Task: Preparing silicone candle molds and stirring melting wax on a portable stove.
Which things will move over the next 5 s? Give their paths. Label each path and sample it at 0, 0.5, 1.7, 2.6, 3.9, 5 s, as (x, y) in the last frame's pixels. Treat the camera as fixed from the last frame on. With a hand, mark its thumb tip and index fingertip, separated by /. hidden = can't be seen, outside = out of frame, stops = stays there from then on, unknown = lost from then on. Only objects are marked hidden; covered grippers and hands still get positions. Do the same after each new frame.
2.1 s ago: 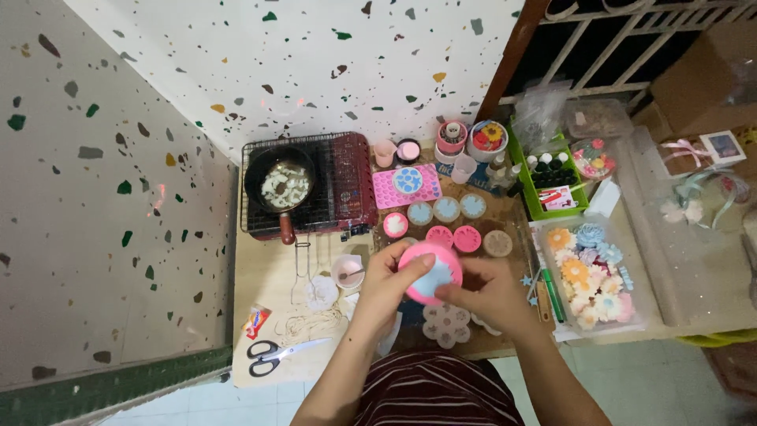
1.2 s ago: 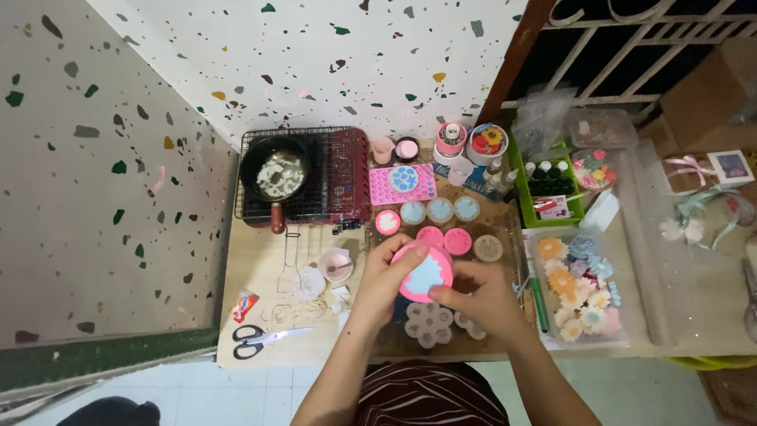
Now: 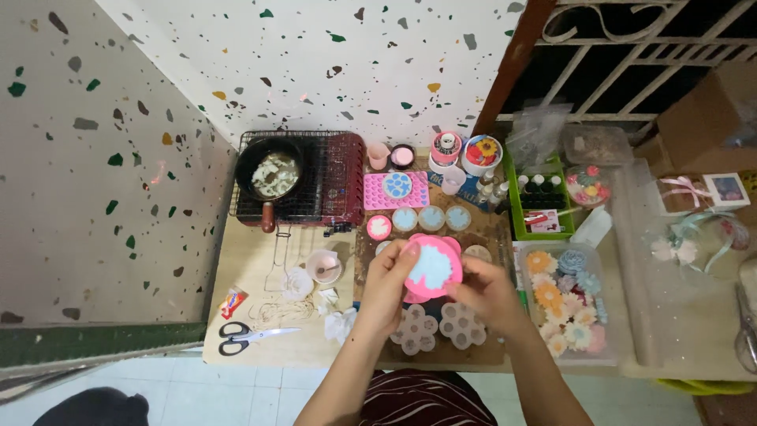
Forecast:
round pink silicone mold: (432, 267) (397, 278) (378, 273) (386, 275) (376, 268) (404, 260)
light blue wax flower: (432, 267) (396, 281) (374, 273) (381, 278) (369, 268) (406, 267)
left hand: (408, 244)/(421, 251) (399, 262)/(405, 265) (371, 249)/(389, 248) (358, 254)/(376, 255) (347, 242)/(371, 244) (383, 254)/(394, 249)
right hand: (447, 291)/(443, 274) (416, 302)/(413, 284) (383, 301)/(385, 279) (425, 261)/(402, 248) (412, 253)/(393, 242) (388, 278)/(424, 242)

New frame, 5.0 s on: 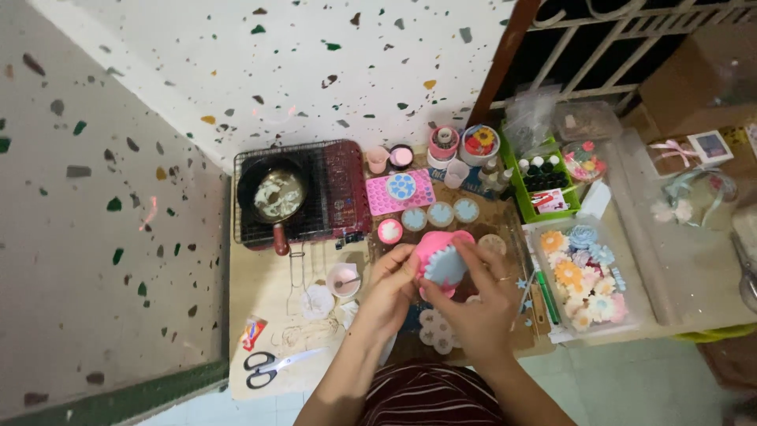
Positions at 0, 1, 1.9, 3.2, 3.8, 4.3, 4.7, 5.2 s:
round pink silicone mold: (438, 259) (542, 286) (564, 317) (527, 279) (499, 223) (492, 219) stops
light blue wax flower: (445, 266) (559, 297) (587, 327) (597, 269) stops
translucent round mold with blue wax: hidden (419, 252) (419, 252) (419, 252) (419, 252) (405, 255) (402, 266) (391, 293)
left hand: (413, 256)/(422, 249) (522, 275)/(524, 260) (545, 301)/(537, 290) (508, 280)/(501, 273) (370, 315)/(366, 308) (373, 338)/(372, 331) (399, 280)/(399, 275) (395, 292)/(394, 281)
right hand: (426, 280)/(458, 239) (534, 297)/(578, 281) (564, 327)/(603, 316) (548, 292)/(542, 279) (503, 221)/(498, 212) (404, 282)/(409, 247) (401, 290)/(415, 253) (415, 288)/(415, 288)

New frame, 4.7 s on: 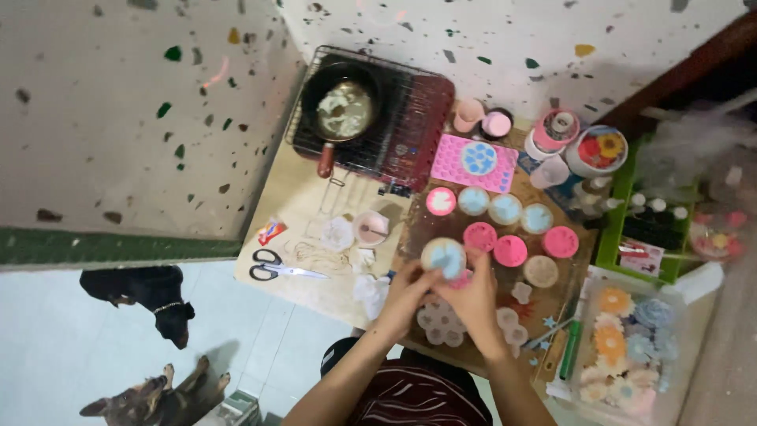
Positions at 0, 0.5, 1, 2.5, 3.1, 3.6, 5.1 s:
translucent round mold with blue wax: (444, 258) (420, 294) (426, 315) (437, 245) stops
translucent round mold with blue wax: (537, 218) (537, 218) (537, 218) (539, 218) (510, 311) (556, 376) (504, 327)
left hand: (433, 270)/(434, 262) (430, 300)/(433, 284) (431, 334)/(449, 314) (444, 288)/(438, 269) (518, 318)/(522, 296) (571, 396)/(577, 372) (517, 331)/(524, 322)
right hand: (429, 278)/(463, 249) (449, 298)/(449, 295) (469, 317)/(458, 294) (518, 229)/(543, 223) (503, 353)/(530, 276) (584, 396)/(569, 382) (503, 356)/(500, 352)

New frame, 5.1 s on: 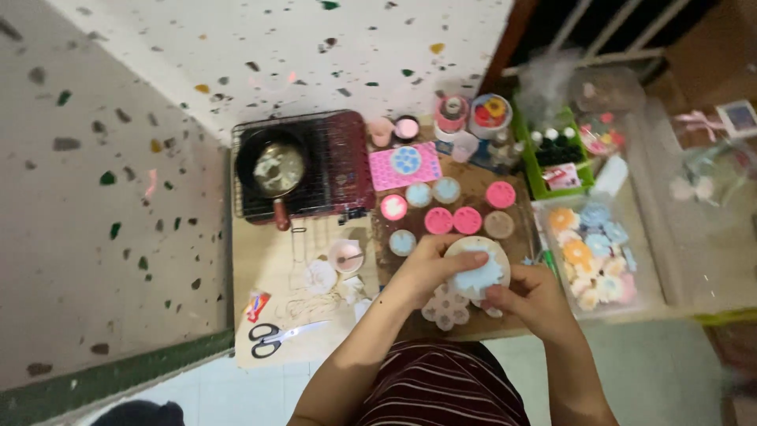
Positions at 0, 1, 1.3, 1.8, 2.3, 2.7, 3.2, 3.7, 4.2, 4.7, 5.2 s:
translucent round mold with blue wax: (477, 267) (272, 271) (273, 271) (264, 276) (258, 263) (218, 284) (193, 306) (194, 308) (202, 302) stops
small metal spoon: (349, 257) (349, 257) (349, 257) (349, 257) (349, 257) (346, 257) (255, 173) (267, 145) (252, 186) (267, 146) (265, 171)
left hand: (482, 259)/(487, 253) (263, 262)/(274, 263) (264, 260)/(275, 263) (256, 268)/(263, 268) (248, 255)/(253, 252) (207, 277)/(217, 273) (178, 303)/(189, 297) (180, 304)/(193, 299) (188, 299)/(200, 294) stops
right hand: (490, 294)/(488, 293) (353, 236)/(369, 237) (352, 235)/(367, 233) (466, 188)/(467, 189) (423, 272)/(425, 253) (348, 261)/(349, 253) (267, 191)/(264, 188) (286, 149)/(283, 144) (269, 189)/(266, 185) (287, 155)/(284, 151) (281, 173)/(280, 171)

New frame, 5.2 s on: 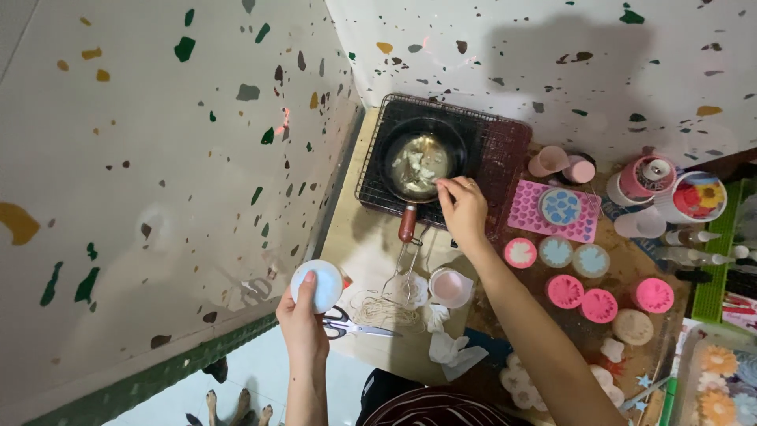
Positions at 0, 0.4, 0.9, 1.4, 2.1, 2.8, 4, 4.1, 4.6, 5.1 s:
translucent round mold with blue wax: (317, 286) (316, 288) (318, 288) (323, 298) (326, 318) (371, 319) (571, 412) (582, 423) (595, 418) (619, 416)
small metal spoon: (426, 176) (448, 146) (417, 191) (477, 236) (446, 293) stops
left hand: (307, 277)/(317, 274) (307, 279)/(316, 275) (308, 280)/(317, 275) (315, 288)/(322, 282) (320, 309)/(326, 303) (364, 309)/(370, 300) outside/(595, 411) outside/(606, 418) (618, 420)/(611, 406) (633, 422)/(638, 402)
right hand: (442, 186)/(440, 182) (466, 164)/(464, 155) (434, 207)/(432, 200) (494, 245)/(492, 237) (471, 259)/(473, 255) (463, 246)/(466, 250) outside/(581, 412) outside/(591, 417) outside/(592, 422) outside/(616, 413)

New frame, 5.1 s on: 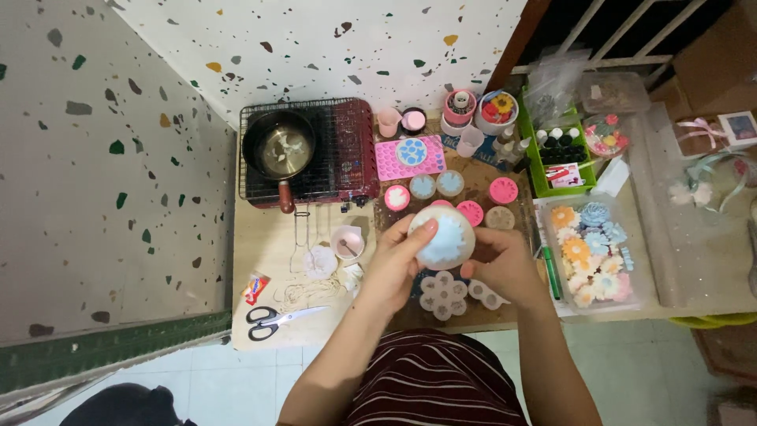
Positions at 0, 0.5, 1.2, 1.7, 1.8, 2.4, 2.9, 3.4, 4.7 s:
translucent round mold with blue wax: (441, 238) (440, 256) (445, 248) (451, 252) (451, 252) (450, 251) (458, 254) (465, 243) (454, 230)
left hand: (429, 225)/(442, 218) (441, 238)/(449, 241) (439, 225)/(447, 232) (442, 229)/(455, 231) (442, 227)/(454, 231) (455, 244)/(460, 232) (447, 242)/(463, 236) (431, 235)/(441, 227) (432, 233)/(438, 228)
right hand: (457, 269)/(453, 245) (457, 287)/(450, 273) (446, 282)/(444, 268) (453, 290)/(451, 270) (456, 292)/(453, 269) (478, 252)/(472, 244) (488, 270)/(473, 251) (497, 236)/(478, 224) (466, 245)/(492, 208)

